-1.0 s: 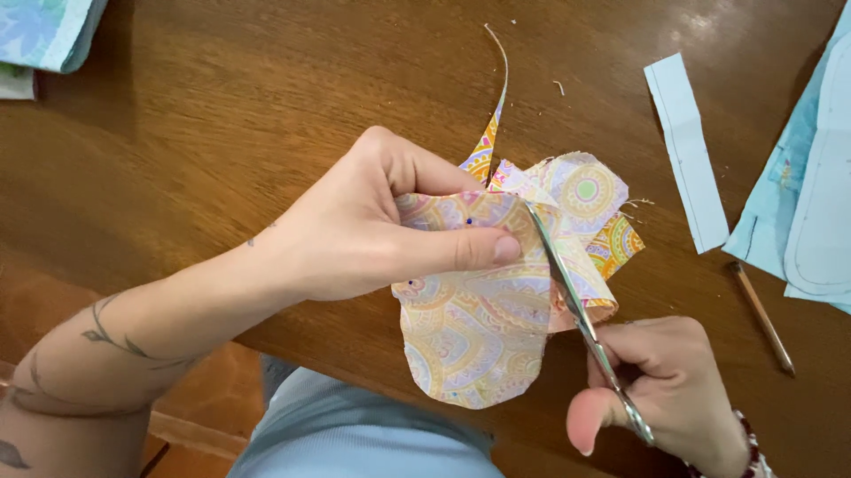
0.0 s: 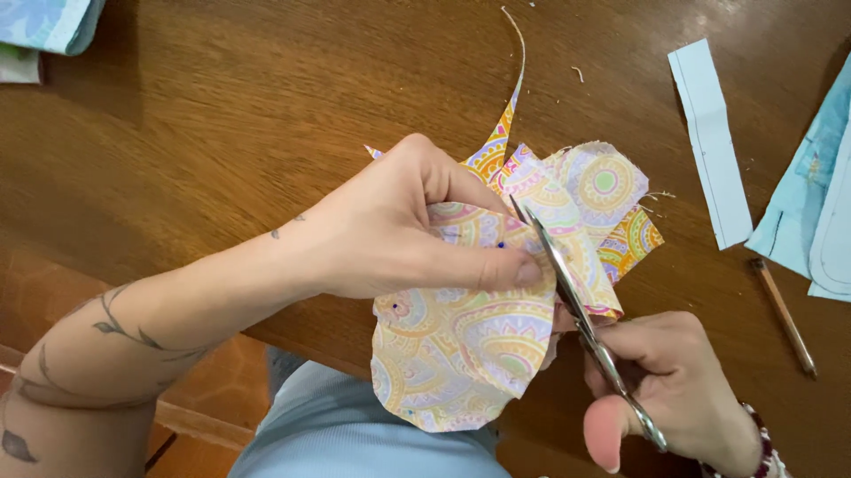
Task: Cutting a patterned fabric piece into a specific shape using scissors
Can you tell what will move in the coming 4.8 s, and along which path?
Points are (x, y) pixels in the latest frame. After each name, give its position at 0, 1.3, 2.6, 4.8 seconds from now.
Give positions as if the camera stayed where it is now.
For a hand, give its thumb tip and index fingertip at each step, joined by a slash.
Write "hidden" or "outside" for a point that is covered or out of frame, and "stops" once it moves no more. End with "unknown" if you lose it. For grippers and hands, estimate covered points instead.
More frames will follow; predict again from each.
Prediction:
metal scissors: (582, 323) (578, 327) (615, 310) (509, 249)
oval patterned fabric piece: (463, 319) (447, 324) (440, 338) (338, 163)
large patterned fabric remnant: (588, 223) (588, 223) (588, 223) outside
thin pointed patterned fabric scrap: (492, 151) (492, 151) (492, 151) (525, 217)
left hand: (543, 280)/(545, 290) (534, 291)/(550, 289) (526, 304)/(543, 293) outside
right hand: (609, 434)/(617, 398) (620, 450)/(632, 401) (594, 428)/(649, 396) (511, 261)/(519, 234)

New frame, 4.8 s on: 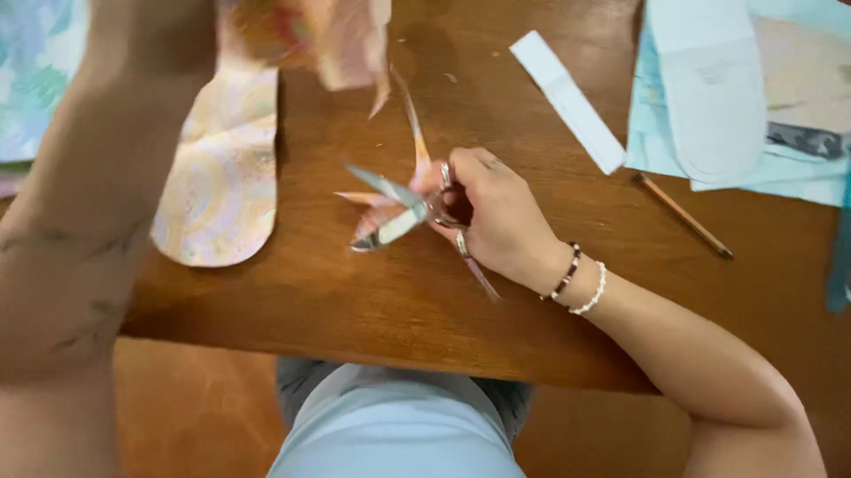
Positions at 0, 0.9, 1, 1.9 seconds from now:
metal scissors: (423, 210) outside outside outside
large patterned fabric remnant: (316, 33) (524, 278) (531, 285) (543, 225)
left hand: outside/(95, 21) (569, 206)/(585, 190) (577, 217)/(594, 201) (429, 243)/(435, 247)
right hand: (432, 222)/(423, 193) outside (812, 249)/outside (789, 264)/(844, 255)

